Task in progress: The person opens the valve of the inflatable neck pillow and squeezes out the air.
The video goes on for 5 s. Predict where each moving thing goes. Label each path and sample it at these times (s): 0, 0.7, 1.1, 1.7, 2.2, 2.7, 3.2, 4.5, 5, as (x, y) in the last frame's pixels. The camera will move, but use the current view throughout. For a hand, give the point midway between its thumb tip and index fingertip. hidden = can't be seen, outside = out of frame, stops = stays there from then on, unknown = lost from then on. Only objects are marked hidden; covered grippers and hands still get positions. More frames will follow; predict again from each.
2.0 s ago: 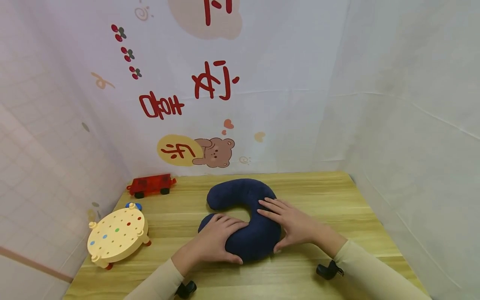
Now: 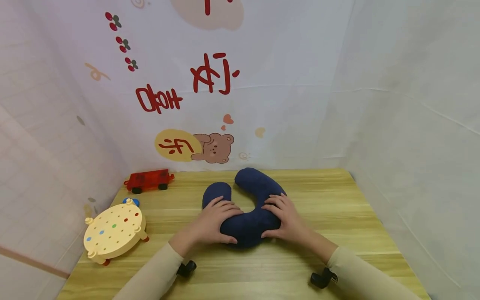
left hand: (240, 229) (243, 227) (245, 226) (250, 226) (253, 225) (253, 226) (253, 225) (253, 224) (254, 221)
right hand: (261, 224) (264, 223) (259, 225) (255, 226) (261, 223) (284, 238) (284, 238) (284, 243) (279, 242)

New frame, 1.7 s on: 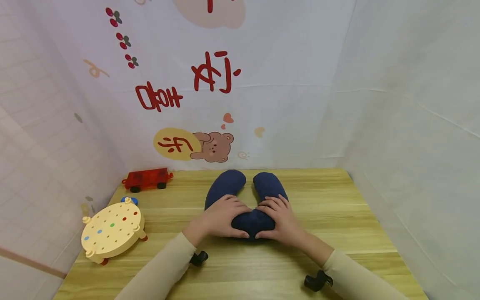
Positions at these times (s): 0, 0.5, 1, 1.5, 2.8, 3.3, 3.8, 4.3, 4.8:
left hand: (249, 225) (253, 225) (253, 225) (253, 225) (253, 224) (254, 221) (255, 219) stops
right hand: (255, 225) (261, 222) (284, 237) (284, 238) (284, 242) (279, 242) (273, 243) (268, 243) (262, 242)

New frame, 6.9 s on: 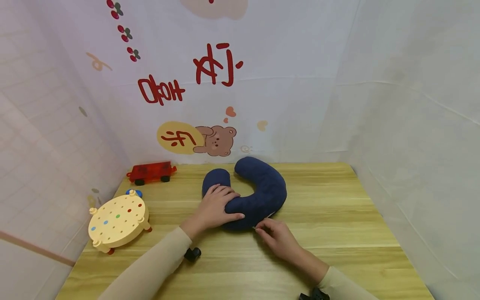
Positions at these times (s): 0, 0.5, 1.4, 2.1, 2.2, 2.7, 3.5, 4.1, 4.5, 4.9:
navy blue U-shaped neck pillow: (258, 204) (258, 202) (259, 198) (257, 199) (258, 199) (258, 198) (258, 198) (258, 197) (261, 193) (264, 193)
left hand: (242, 208) (243, 207) (246, 205) (237, 215) (238, 216) (243, 214) (245, 212) (249, 212) (270, 208) (268, 204)
right hand: (256, 234) (257, 233) (254, 235) (254, 234) (255, 234) (251, 236) (249, 235) (272, 204) (270, 199) (271, 199)

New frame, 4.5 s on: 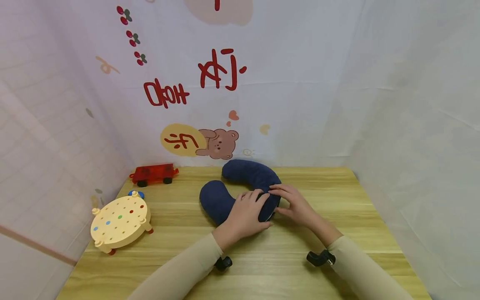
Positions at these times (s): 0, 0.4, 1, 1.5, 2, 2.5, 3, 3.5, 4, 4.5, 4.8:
left hand: (271, 211) (270, 207) (270, 205) (268, 202) (267, 201) (267, 199) (267, 201) (269, 206) stops

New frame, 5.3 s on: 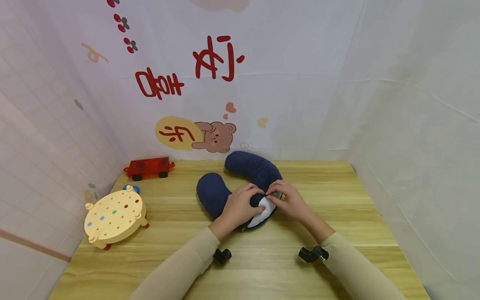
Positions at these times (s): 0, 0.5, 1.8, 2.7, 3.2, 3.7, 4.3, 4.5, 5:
navy blue U-shaped neck pillow: (259, 197) (259, 197) (258, 197) (258, 197) (257, 197) (252, 200) stops
left hand: (266, 202) (266, 202) (266, 201) (265, 202) (264, 202) (258, 208) (253, 207) stops
right hand: (268, 198) (269, 197) (270, 194) (269, 199) (267, 201) (263, 208) (259, 209) stops

